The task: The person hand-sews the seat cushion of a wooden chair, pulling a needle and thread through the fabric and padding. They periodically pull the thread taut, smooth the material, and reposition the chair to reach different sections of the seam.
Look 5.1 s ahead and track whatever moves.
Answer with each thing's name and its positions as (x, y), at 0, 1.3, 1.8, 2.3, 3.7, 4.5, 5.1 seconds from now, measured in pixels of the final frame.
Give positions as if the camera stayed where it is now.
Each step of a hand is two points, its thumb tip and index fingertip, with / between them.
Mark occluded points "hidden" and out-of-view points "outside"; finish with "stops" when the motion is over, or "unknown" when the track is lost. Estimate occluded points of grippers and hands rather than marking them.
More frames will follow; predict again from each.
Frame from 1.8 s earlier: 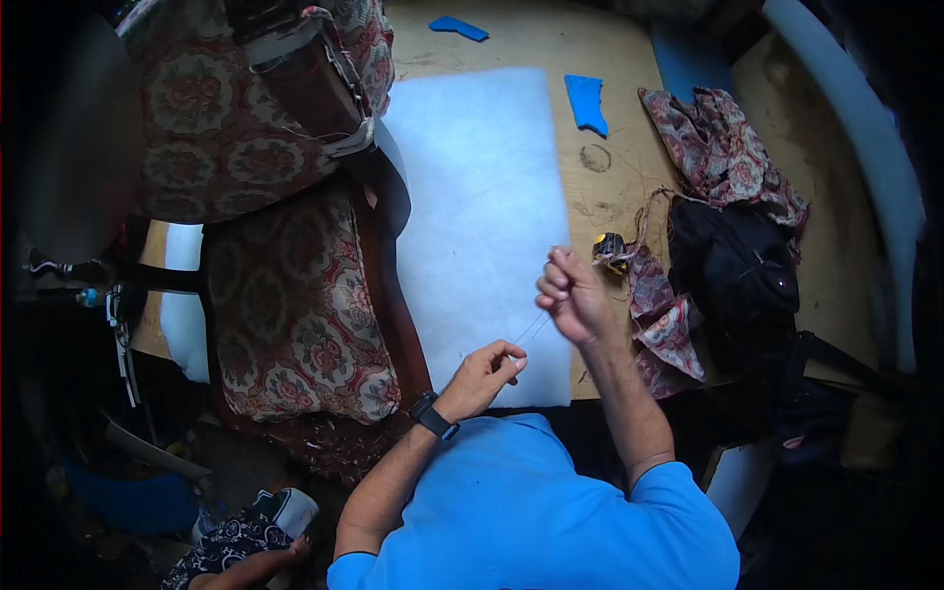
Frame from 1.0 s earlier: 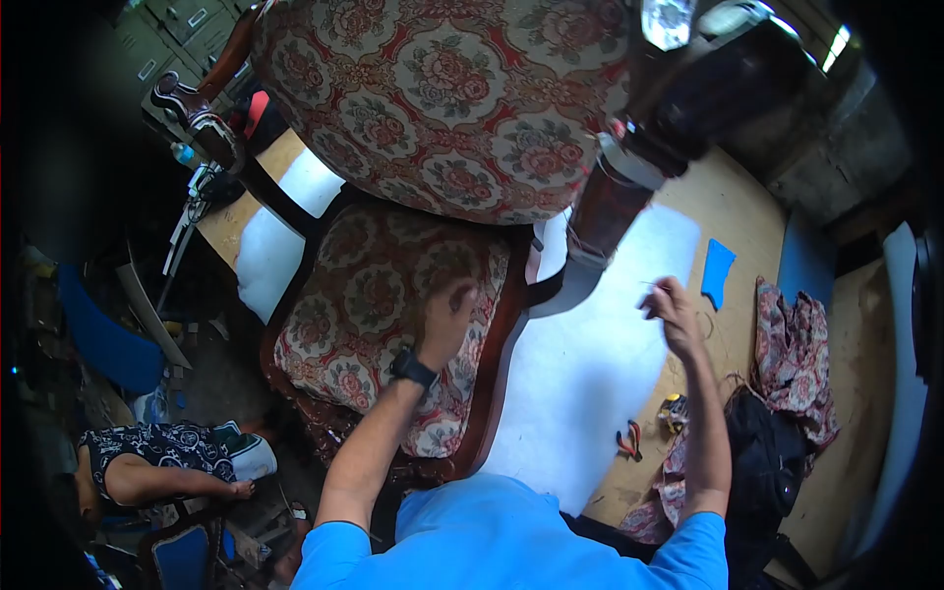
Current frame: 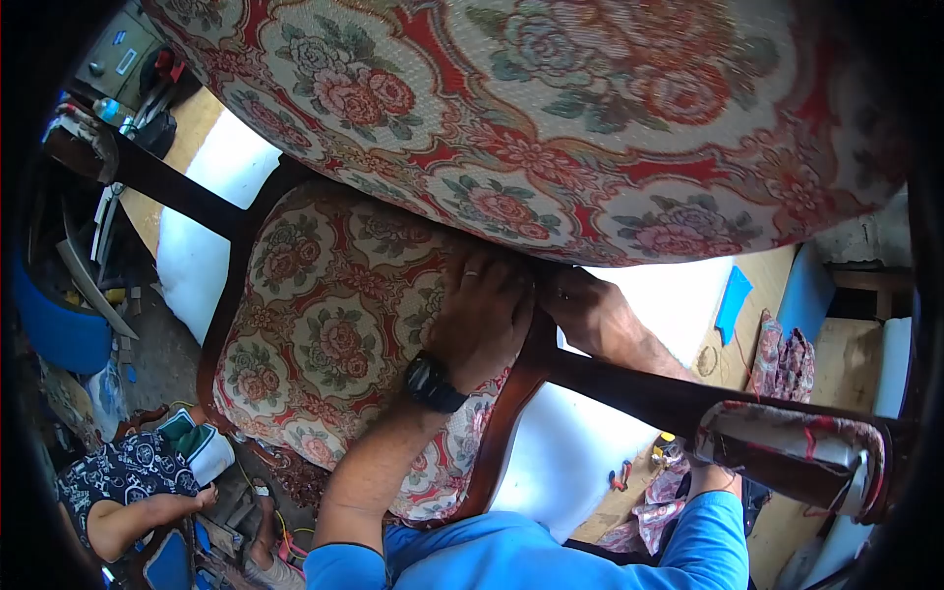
curved needle with thread: hidden (603, 304) (626, 341) (641, 366) (641, 366) (641, 366) hidden
small tuft of white padding: hidden hidden hidden hidden (696, 574) (543, 409) (533, 331)
left hand: (529, 299)/(525, 276) (487, 275)/(488, 257) (486, 304)/(502, 274) (584, 504)/(587, 498) (560, 507)/(569, 507) (526, 321)/(514, 300) (518, 314)/(508, 305)
right hand: (561, 307)/(539, 294) (603, 313)/(600, 306) (650, 393)/(667, 377) (583, 533)/(589, 528) (688, 580)/(694, 575) (552, 432)/(559, 413) (533, 338)/(537, 344)

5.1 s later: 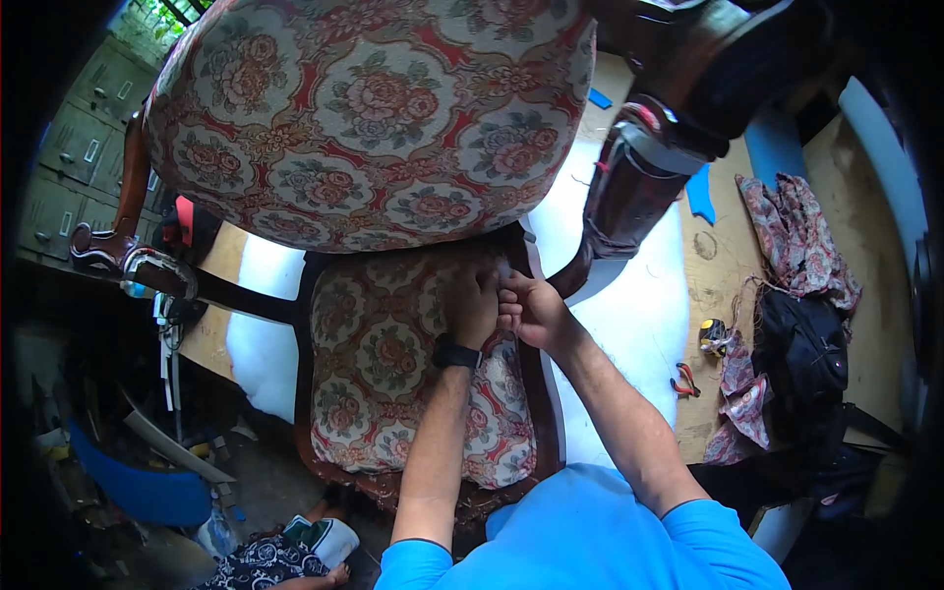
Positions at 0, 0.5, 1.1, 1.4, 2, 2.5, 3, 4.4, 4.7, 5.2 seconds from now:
left hand: (491, 271)/(486, 272) (492, 274)/(488, 276) (488, 275)/(482, 275) (489, 276)/(484, 274) (494, 274)/(487, 275) (497, 278)/(489, 277) (487, 282)/(480, 265) (484, 277)/(477, 267) (478, 258)/(484, 248) (483, 253)/(494, 241)
right hand: (502, 277)/(504, 279) (599, 329)/(590, 326) (514, 272)/(512, 249) (499, 257)/(496, 249) (503, 257)/(479, 244) (501, 256)/(503, 255) (499, 256)/(497, 253) (518, 261)/(512, 254) (620, 337)/(619, 334) (496, 268)/(514, 266)

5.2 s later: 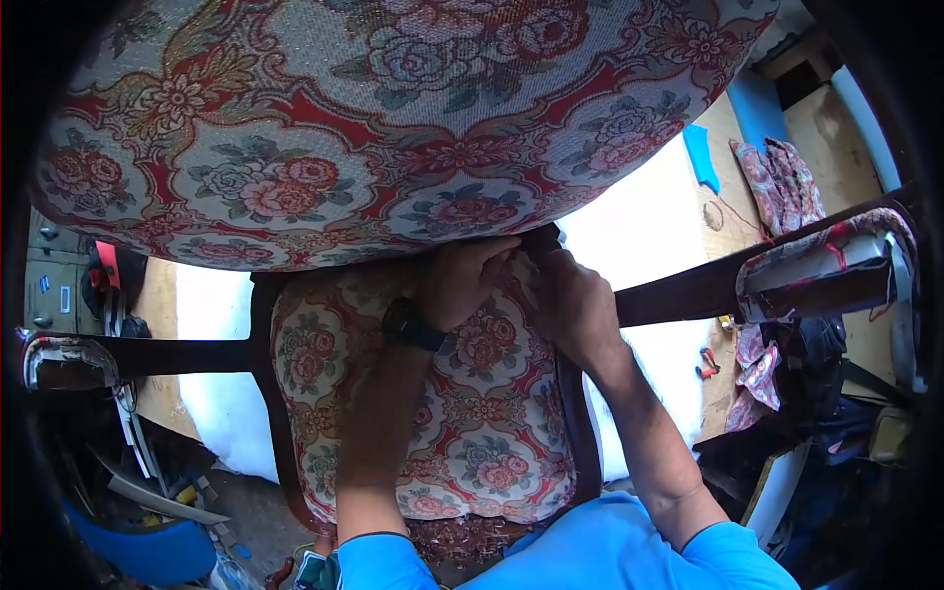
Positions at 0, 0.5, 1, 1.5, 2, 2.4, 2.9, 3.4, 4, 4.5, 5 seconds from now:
left hand: (505, 256)/(518, 239) (503, 253)/(517, 237) (512, 261)/(526, 233) (520, 287)/(522, 253) (512, 274)/(517, 250) (501, 263)/(511, 245) (521, 274)/(539, 260) (543, 296)/(546, 292) (554, 289)/(553, 276) (538, 350)/(522, 296) (525, 347)/(522, 292)
right hand: (527, 275)/(546, 268) (524, 264)/(529, 265) (514, 275)/(527, 260) (530, 286)/(540, 264) (522, 269)/(530, 252) (546, 289)/(556, 280) (540, 286)/(549, 250) (555, 389)/(557, 351) (520, 390)/(523, 339) (494, 353)/(517, 272) (503, 354)/(530, 281)

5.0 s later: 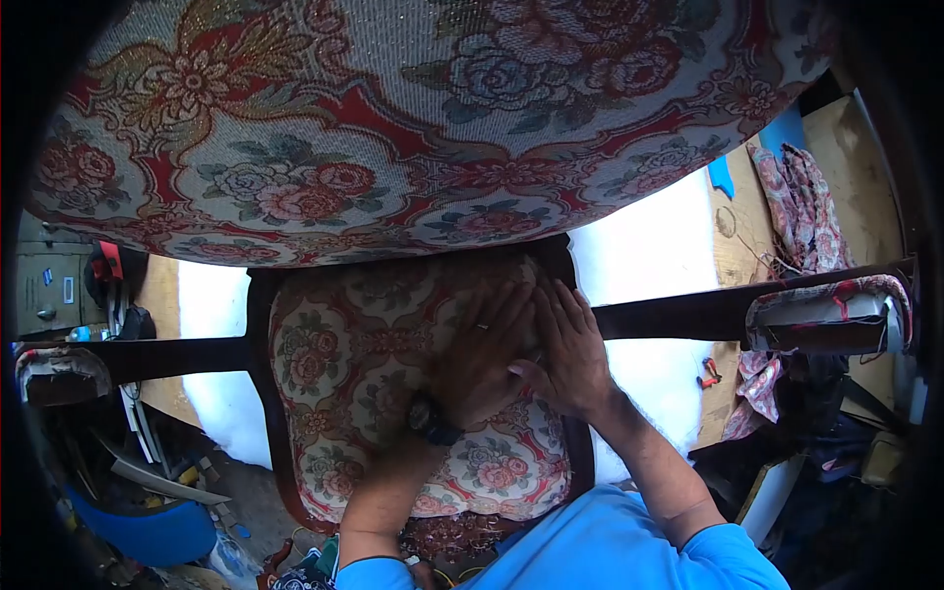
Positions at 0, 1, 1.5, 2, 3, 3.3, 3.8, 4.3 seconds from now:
small tuft of white padding: hidden hidden (677, 451) (764, 403) (555, 274) (558, 281) (553, 280) (547, 273)
left hand: (530, 355)/(529, 300) (687, 470)/(699, 464) (673, 438)/(678, 432) (696, 451)/(692, 438) (508, 278)/(497, 279) (549, 295)/(532, 272) (545, 291)/(534, 282) (528, 287)/(525, 277)
right hand: (507, 361)/(538, 287) (677, 472)/(685, 446) (685, 461)/(681, 457) (767, 408)/(767, 405) (576, 279)/(562, 270) (580, 282)/(567, 273) (573, 288)/(558, 271) (580, 287)/(563, 276)

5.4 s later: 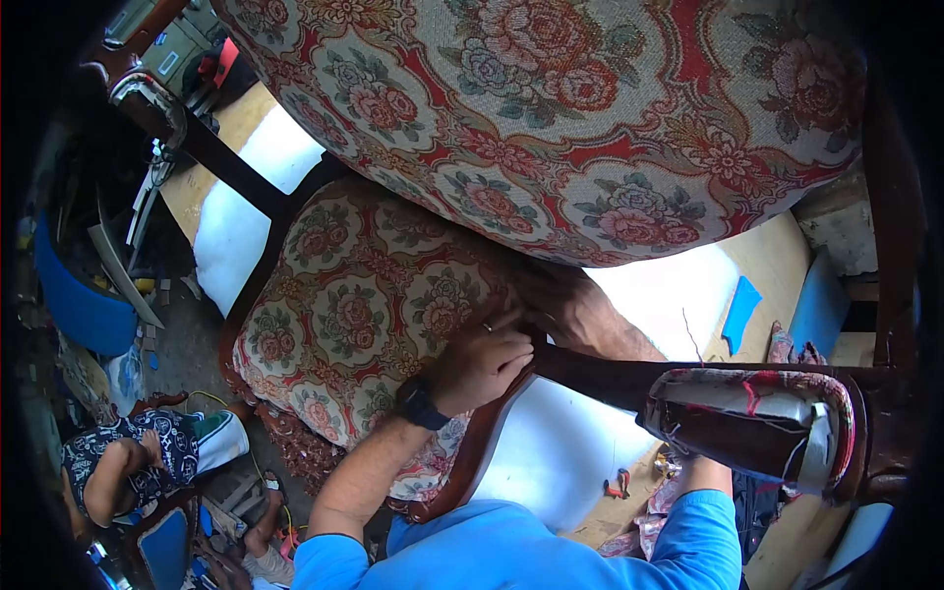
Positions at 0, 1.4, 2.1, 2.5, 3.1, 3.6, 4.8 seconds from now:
curved needle with thread: hidden hidden (680, 405) (657, 396) (630, 320) (513, 266) hidden
left hand: (516, 352)/(527, 338) (516, 310)/(527, 277) (547, 354)/(537, 313) (514, 373)/(520, 351) (523, 294)/(519, 287) (517, 295)/(516, 281) (513, 302)/(515, 281)
right hand: (533, 301)/(522, 280) (590, 430)/(591, 427) (683, 405)/(682, 401) (657, 388)/(658, 384) (639, 334)/(634, 311) (545, 294)/(533, 283) (552, 305)/(535, 299)

